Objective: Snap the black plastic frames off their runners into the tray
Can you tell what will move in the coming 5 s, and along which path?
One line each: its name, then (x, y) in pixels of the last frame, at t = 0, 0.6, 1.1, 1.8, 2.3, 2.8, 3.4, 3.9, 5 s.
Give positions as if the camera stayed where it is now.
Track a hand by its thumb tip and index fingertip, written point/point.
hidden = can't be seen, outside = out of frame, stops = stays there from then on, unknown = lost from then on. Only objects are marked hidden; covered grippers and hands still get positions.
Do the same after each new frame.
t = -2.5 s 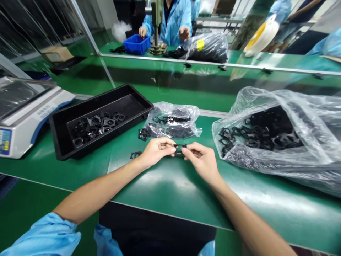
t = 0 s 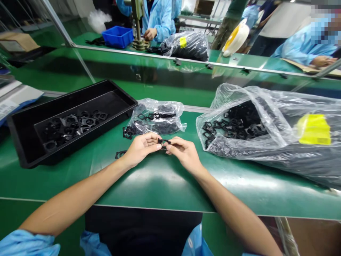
left hand: (164, 146)/(161, 140) (163, 143)/(159, 141) (163, 144)/(161, 139) (164, 146)/(161, 146) (165, 147)/(163, 147) (164, 145)/(162, 145) (163, 144)/(162, 143) (164, 143)/(161, 141) (162, 144)/(160, 140)
right hand: (164, 145)/(166, 147) (163, 145)/(166, 151) (162, 144)/(168, 152) (164, 141)/(167, 148) (163, 143)/(168, 152) (164, 145)/(166, 145) (165, 145)/(167, 144) (163, 144)/(166, 143) (160, 153)/(159, 141)

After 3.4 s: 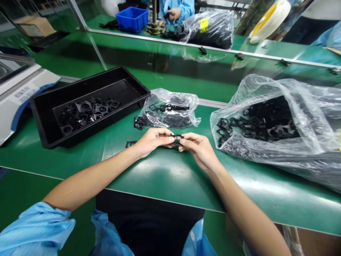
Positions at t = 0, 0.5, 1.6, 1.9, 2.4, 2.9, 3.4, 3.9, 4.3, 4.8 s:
handful of black plastic frames: hidden hidden hidden hidden hidden hidden hidden hidden (256, 133) (222, 147)
left hand: (176, 139)/(173, 138) (177, 137)/(173, 136) (174, 138)/(172, 134) (177, 137)/(175, 131) (178, 134)/(176, 132) (116, 102)/(116, 98) (132, 133)/(135, 129) (169, 145)/(171, 141) stops
right hand: (178, 140)/(180, 139) (177, 139)/(179, 138) (172, 147)/(172, 135) (178, 135)/(180, 134) (177, 136)/(180, 135) (185, 130)/(182, 134) (172, 146)/(168, 148) (212, 131)/(208, 131) (246, 127)/(261, 127) (216, 132)/(226, 130)

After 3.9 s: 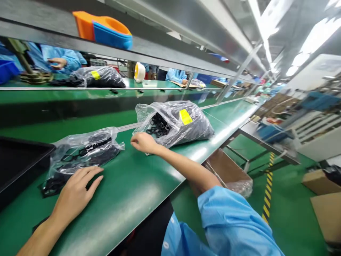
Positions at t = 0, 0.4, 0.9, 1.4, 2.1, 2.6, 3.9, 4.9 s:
black plastic frame: hidden hidden hidden hidden hidden hidden (107, 167) (102, 172)
handful of black plastic frames: hidden (155, 130) (143, 148) (137, 155) (138, 148) stops
left hand: (103, 176)/(105, 170) (104, 176)/(107, 170) (103, 178)/(104, 172) (103, 178)/(104, 172) (103, 178)/(104, 172) (101, 176)/(101, 166) (104, 167)/(102, 168) (99, 168)/(101, 167)
right hand: (134, 142)/(132, 143) (153, 128)/(160, 124) (139, 140)/(146, 136) (135, 140)/(137, 138) (137, 142)/(132, 142) (118, 145)/(111, 143) (104, 159)/(108, 162) (98, 170)/(107, 169)

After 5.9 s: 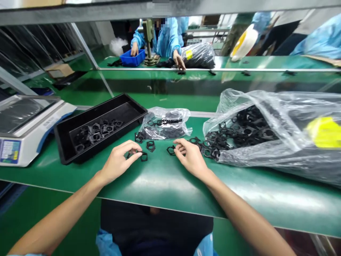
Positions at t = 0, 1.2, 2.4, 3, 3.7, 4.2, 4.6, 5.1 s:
thin black square ring: (133, 153) (165, 146) hidden hidden hidden hidden hidden hidden
left hand: (141, 152)/(141, 152) (165, 143)/(163, 142) (165, 146)/(163, 145) (166, 145)/(163, 145) (163, 146)/(166, 145) (165, 145)/(164, 144) (167, 147)/(164, 149) (168, 149)/(166, 147)
right hand: (176, 149)/(171, 147) (168, 146)/(172, 147) (168, 147)/(172, 148) (171, 147)/(173, 147) (169, 146)/(175, 146) (169, 148)/(172, 148) (170, 148)/(173, 151) (167, 148)/(175, 150)

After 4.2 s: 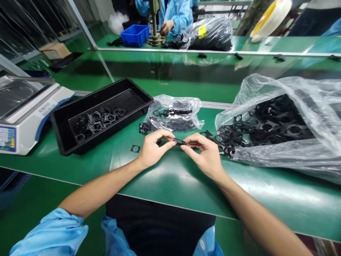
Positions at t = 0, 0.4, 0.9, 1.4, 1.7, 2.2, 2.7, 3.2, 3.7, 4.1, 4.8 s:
left hand: (176, 140)/(174, 139) (178, 143)/(174, 144) (179, 144)/(176, 142) (178, 143)/(176, 141) (178, 143)/(176, 139) (179, 144)/(176, 141) (180, 143)/(176, 141) (180, 145)/(177, 141) (179, 147)/(176, 142) (179, 143)/(174, 140) (178, 143)/(173, 139)

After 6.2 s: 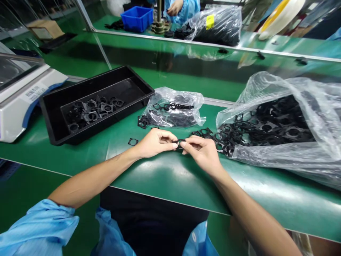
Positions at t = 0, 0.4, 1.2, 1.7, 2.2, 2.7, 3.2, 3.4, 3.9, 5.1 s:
black plastic frame: (179, 144) (180, 143) (180, 147) (180, 147) (182, 148) (181, 149) (182, 149) (182, 148) (181, 144) (163, 117)
left hand: (180, 147)/(177, 143) (178, 144)/(176, 140) (180, 144)/(177, 141) (180, 145)/(177, 143) (181, 147)/(177, 146) (182, 149)/(178, 144) (183, 148)/(177, 144) (183, 148)/(179, 144) (181, 142)/(178, 140) (159, 116)/(155, 113)
right hand: (178, 141)/(182, 149) (182, 139)/(183, 147) (182, 145)/(183, 144) (183, 145)/(179, 144) (182, 146)/(182, 146) (182, 145)/(185, 146) (182, 149)/(183, 146) (183, 148)/(183, 144) (182, 141)/(182, 140) (190, 131)/(189, 130)

